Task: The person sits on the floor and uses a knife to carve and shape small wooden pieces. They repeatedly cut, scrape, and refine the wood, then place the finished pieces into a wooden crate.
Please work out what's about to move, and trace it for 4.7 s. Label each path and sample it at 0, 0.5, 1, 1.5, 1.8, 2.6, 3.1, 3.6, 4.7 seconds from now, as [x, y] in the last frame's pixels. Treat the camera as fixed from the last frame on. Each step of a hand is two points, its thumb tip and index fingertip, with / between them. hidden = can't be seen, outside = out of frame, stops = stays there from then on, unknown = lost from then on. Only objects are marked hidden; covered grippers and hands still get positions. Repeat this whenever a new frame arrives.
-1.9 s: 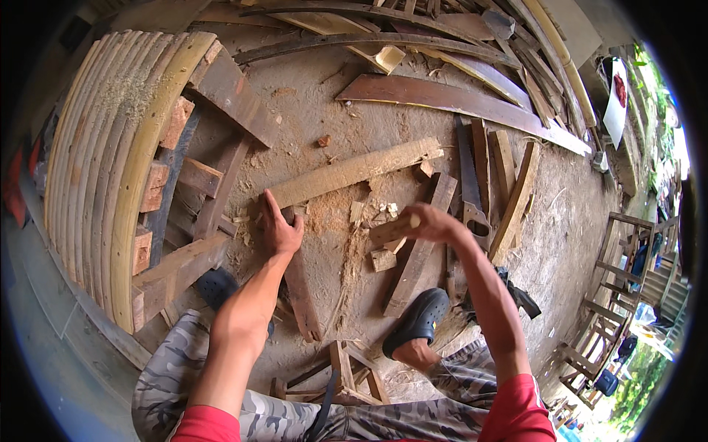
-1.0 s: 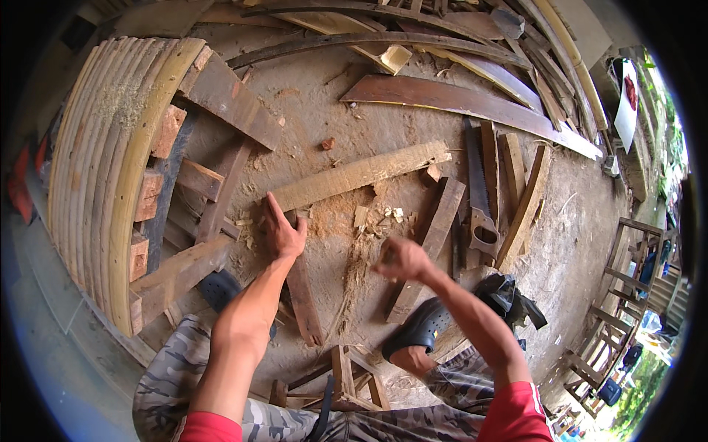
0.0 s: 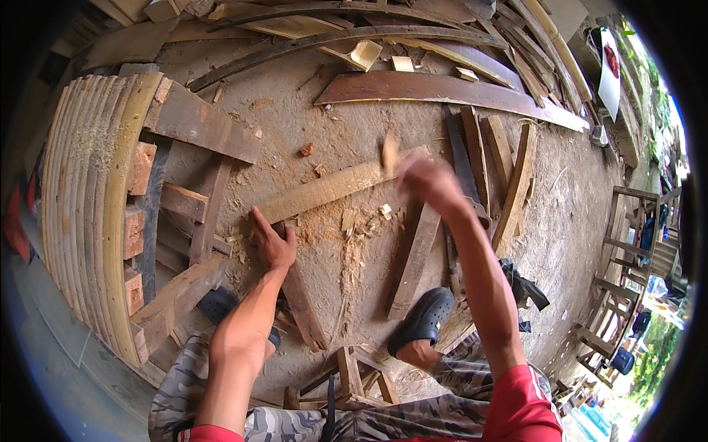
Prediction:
long pale wooden plank: [341, 183] [343, 182] [344, 180] [343, 181] [342, 181] [352, 179] [357, 178] [357, 193] [351, 195]
dark brown wooden batten: [416, 252] [416, 252] [419, 248] [416, 252] [419, 246] [416, 244] [414, 240] [417, 244] [430, 229]
right hand: [408, 172]/[407, 178] [408, 184]/[430, 147] [415, 174]/[439, 153] [407, 185]/[423, 172] [392, 201]/[405, 203] [393, 265]/[428, 233] [397, 266]/[424, 231] [407, 270]/[424, 233] [378, 280]/[394, 256]

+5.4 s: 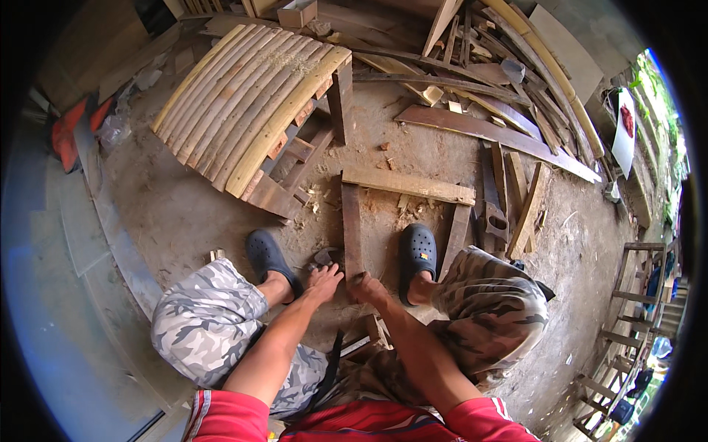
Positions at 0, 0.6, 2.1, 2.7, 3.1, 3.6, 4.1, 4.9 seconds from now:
claw hammer with wooden handle: [326, 261] [296, 276] hidden hidden [309, 294] [297, 295] [297, 306] [373, 286]
left hand: [329, 291]/[339, 277] [333, 284]/[322, 275] [365, 202]/[346, 167] [358, 198]/[351, 174] [350, 209]/[333, 186] [309, 289]/[309, 277] [314, 289]/[317, 288] [370, 255]/[374, 251]
right hand: [348, 284]/[360, 281] [356, 282]/[364, 269] [401, 200]/[399, 176] [400, 198]/[397, 176] [403, 197]/[399, 168] [384, 265]/[388, 240] [400, 279]/[414, 253] [406, 290]/[421, 280]

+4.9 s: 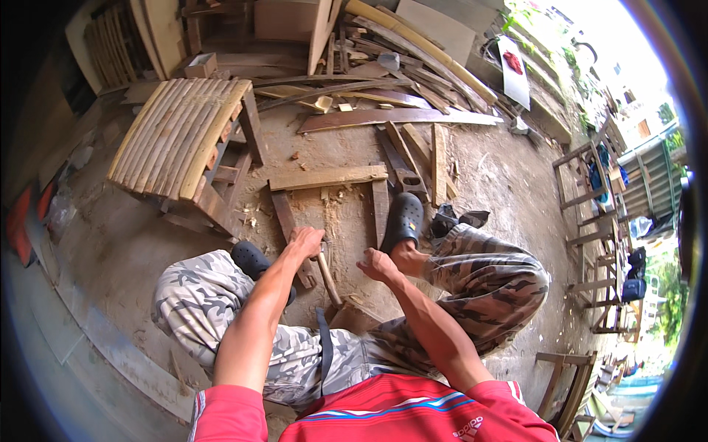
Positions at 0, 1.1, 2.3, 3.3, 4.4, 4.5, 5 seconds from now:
claw hammer with wooden handle: [325, 271] [344, 221] stops
black plastic bag of nails: [445, 222] [446, 222] [388, 192] [349, 248] [344, 247] [349, 248] [344, 253]
left hand: [313, 247]/[315, 243] [327, 246]/[316, 235] [337, 223]/[331, 224] [329, 234]/[327, 245] [334, 262]/[324, 230] [339, 250]/[327, 230] [332, 247]/[329, 252]
right hand: [356, 265]/[366, 254] [434, 247]/[435, 239] [405, 219]/[400, 214] [351, 272]/[349, 273] [348, 266]/[349, 254] [345, 271]/[346, 259] [348, 276]/[351, 269]

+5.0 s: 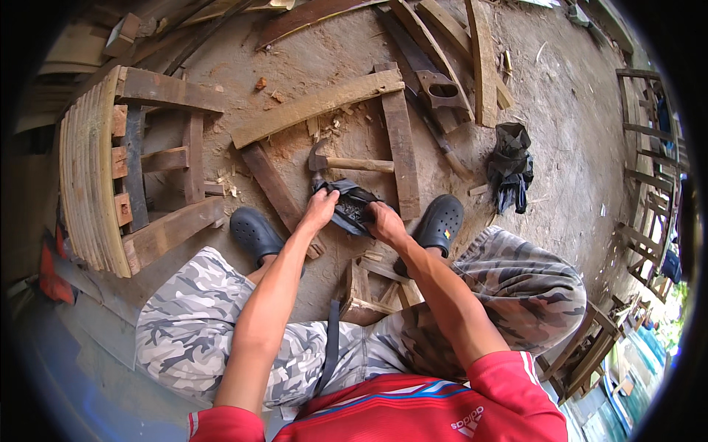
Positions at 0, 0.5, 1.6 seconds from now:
left hand: [339, 191]/[338, 193] [343, 241]/[331, 210] [332, 209]/[323, 196]

